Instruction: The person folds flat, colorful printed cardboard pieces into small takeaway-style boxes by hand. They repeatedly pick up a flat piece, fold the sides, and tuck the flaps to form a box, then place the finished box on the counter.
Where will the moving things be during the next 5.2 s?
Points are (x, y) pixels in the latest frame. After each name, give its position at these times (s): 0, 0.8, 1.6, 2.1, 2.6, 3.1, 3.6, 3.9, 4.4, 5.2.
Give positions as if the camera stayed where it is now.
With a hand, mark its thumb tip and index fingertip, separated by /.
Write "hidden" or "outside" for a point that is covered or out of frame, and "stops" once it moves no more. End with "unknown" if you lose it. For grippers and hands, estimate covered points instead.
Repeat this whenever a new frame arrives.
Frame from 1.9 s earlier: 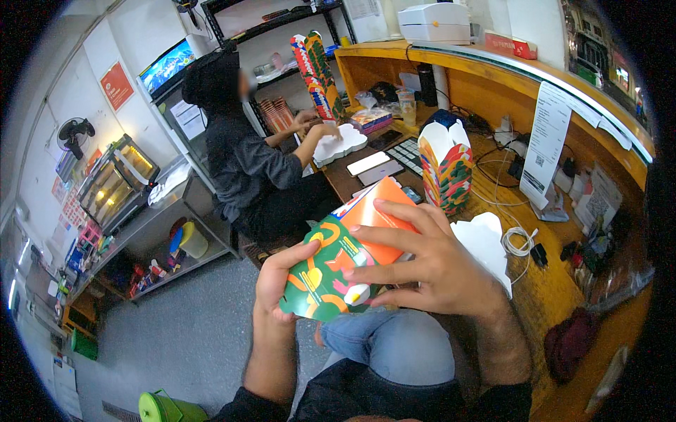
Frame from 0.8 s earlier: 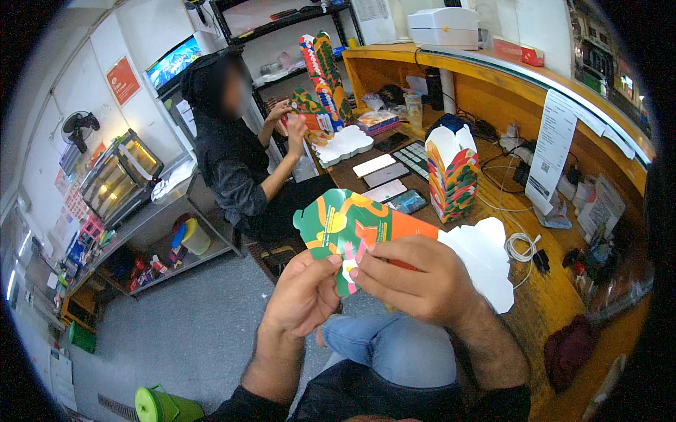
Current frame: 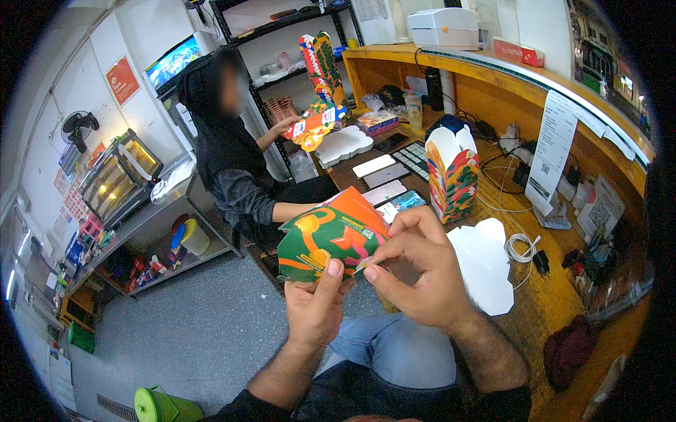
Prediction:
colorful printed takeaway box: (333, 237) (339, 234) (336, 234) (333, 250) (333, 246) (329, 256) (317, 246) (317, 234) (320, 243) (322, 226)
left hand: (332, 264)/(330, 238) (328, 270)/(329, 234) (340, 269)/(336, 242) (366, 279)/(348, 244) (356, 269)/(339, 239) (369, 269)/(345, 240) (341, 263)/(327, 242) (359, 274)/(353, 247) (364, 276)/(368, 247) (342, 275)/(352, 250)
right hand: (371, 273)/(376, 262) (378, 273)/(386, 264) (372, 269)/(382, 260) (370, 269)/(376, 263) (383, 264)/(388, 248) (373, 262)/(376, 248) (368, 255)/(388, 258) (364, 260)/(360, 244) (370, 254)/(365, 249) (365, 268)/(355, 266)

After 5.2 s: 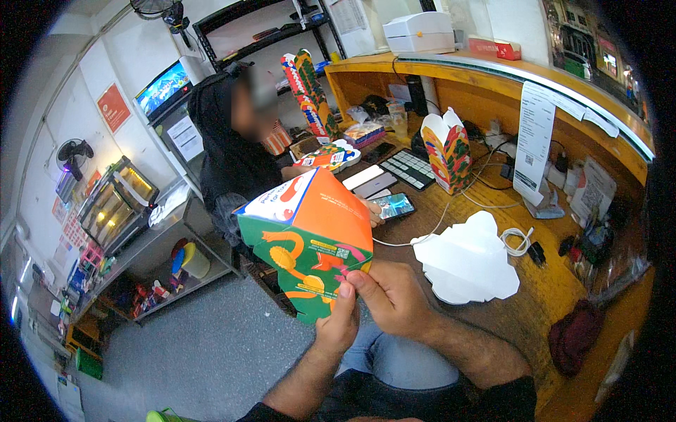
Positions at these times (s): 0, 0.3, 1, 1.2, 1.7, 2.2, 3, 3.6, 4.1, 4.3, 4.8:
colorful printed takeaway box: (309, 241) (316, 254) (315, 257) (323, 254) (334, 256) (343, 264) (336, 278) (351, 299) (349, 296) (353, 302) (351, 305)
left hand: (333, 285)/(342, 261) (350, 282)/(351, 258) (335, 279)/(364, 262) (342, 278)/(370, 265) (364, 300)/(362, 276) (294, 316)/(340, 271) (346, 286)/(352, 275) (351, 294)/(353, 274) (346, 290)/(345, 278) (348, 290)/(347, 277) (346, 293)/(346, 284)
right hand: (352, 277)/(343, 276) (363, 258)/(363, 274) (349, 270)/(350, 275) (352, 272)/(352, 276) (355, 276)/(369, 213) (354, 298)/(354, 213) (356, 281)/(344, 258) (363, 270)/(353, 259) (367, 270)/(354, 253) (366, 273)/(360, 266) (368, 288)/(362, 279)

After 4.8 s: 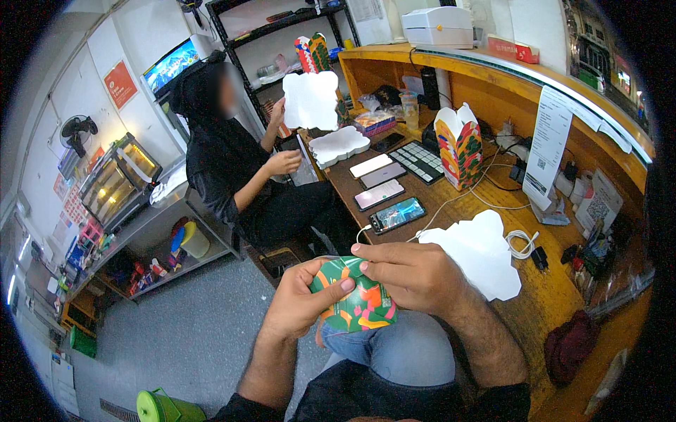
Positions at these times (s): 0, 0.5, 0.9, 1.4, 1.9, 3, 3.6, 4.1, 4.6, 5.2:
colorful printed takeaway box: (355, 295) (352, 297) (355, 297) (347, 294) (323, 268) (329, 245) (337, 238) (335, 242) (331, 244) (331, 254)
left hand: (351, 282)/(351, 273) (349, 286)/(352, 276) (350, 284)/(352, 278) (342, 278)/(340, 268) (352, 289)/(346, 286) (318, 269)/(291, 225) (329, 270)/(293, 228) (341, 286)/(287, 230) (281, 305)/(280, 225) (254, 270)/(294, 224)
right hand: (374, 279)/(370, 269) (376, 289)/(372, 277) (378, 290)/(371, 275) (373, 285)/(354, 266) (365, 285)/(350, 262) (347, 291)/(364, 224) (351, 295)/(352, 269) (354, 297)/(350, 245) (345, 294)/(352, 267) (348, 315)/(357, 297)

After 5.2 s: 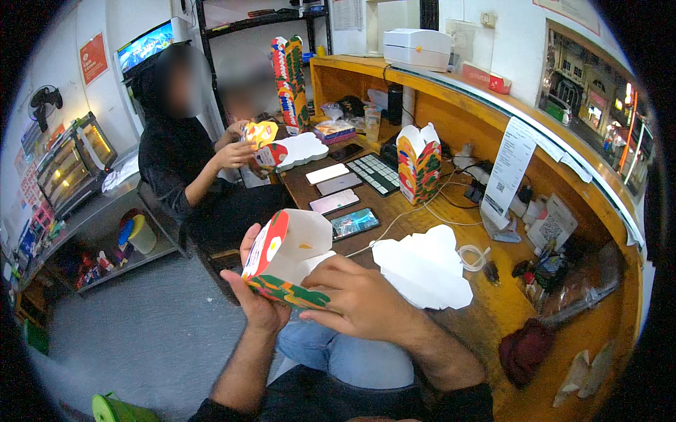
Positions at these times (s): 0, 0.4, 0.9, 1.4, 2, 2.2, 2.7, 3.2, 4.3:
colorful printed takeaway box: (290, 258) (405, 145) (415, 132) (419, 145) (413, 146) (416, 148) (409, 150) (409, 150) (414, 152)
stack of nested colorful boxes: (418, 171) (418, 171) (418, 171) (398, 170) (397, 171) (400, 174) (395, 175) (397, 176) (411, 177)
left hand: (212, 272)/(252, 227) (322, 310)/(333, 300) (338, 315)/(347, 317) (338, 315)/(347, 318) (335, 316)/(345, 318) (335, 316)/(344, 318) (334, 315)/(343, 318) (333, 315)/(343, 318) (328, 316)/(337, 319)
right hand: (309, 320)/(316, 303) (403, 184)/(408, 175) (419, 142)/(426, 137) (419, 155)/(430, 154) (416, 151)/(417, 146) (427, 148)/(421, 143) (410, 153)/(411, 144) (402, 149)/(407, 145) (384, 291)/(397, 258)

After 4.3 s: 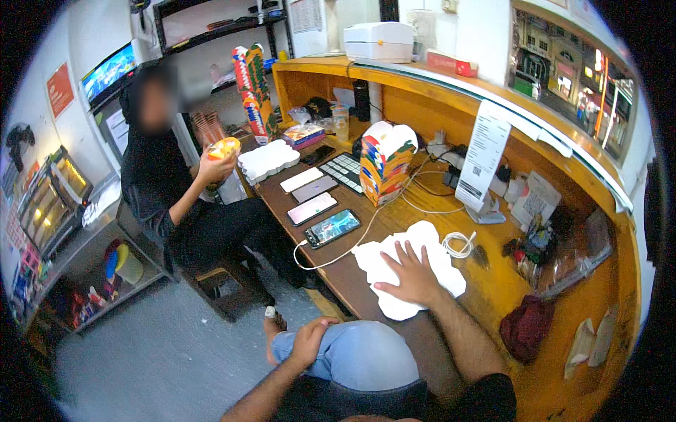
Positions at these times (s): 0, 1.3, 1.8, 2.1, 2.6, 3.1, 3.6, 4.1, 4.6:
printed cardboard box blank, white inside: (408, 269) (410, 260) (410, 261) (411, 260) (411, 264) (436, 229) (403, 226) (339, 259) (312, 246)
right hand: (377, 287)/(385, 252) (386, 307)/(381, 290) (391, 310)/(385, 285) (392, 305)/(387, 286) (387, 291)/(387, 292) (456, 230)/(452, 221) (453, 241)/(447, 227) (335, 348)/(320, 294) (393, 263)/(402, 229)

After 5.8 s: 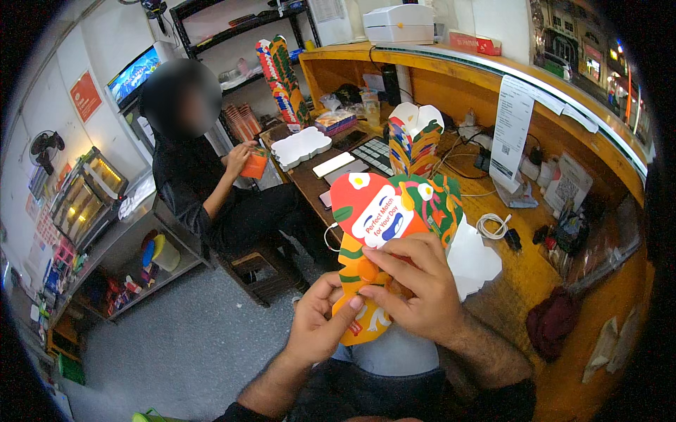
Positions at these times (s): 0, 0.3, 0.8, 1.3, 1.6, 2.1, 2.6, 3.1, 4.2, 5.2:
printed cardboard box blank, white inside: (391, 237) (372, 246) (397, 248) (356, 257) (366, 260) (377, 257) (364, 287) (362, 299) stops
left hand: (358, 302)/(359, 277) (354, 309)/(357, 293) (359, 300)/(354, 271) (349, 311)/(359, 301) (371, 324)/(351, 285) (373, 301)/(371, 283) (375, 281)/(368, 259) (372, 291)/(371, 262) (368, 288)/(365, 262) (365, 290)/(365, 262)
right hand: (372, 291)/(370, 252) (376, 303)/(367, 275) (398, 281)/(395, 266) (396, 299)/(382, 280) (407, 295)/(400, 282) (414, 284)/(413, 276) (409, 281)/(398, 268) (404, 282)/(393, 275) (394, 289)/(389, 280) (392, 296)/(386, 275)

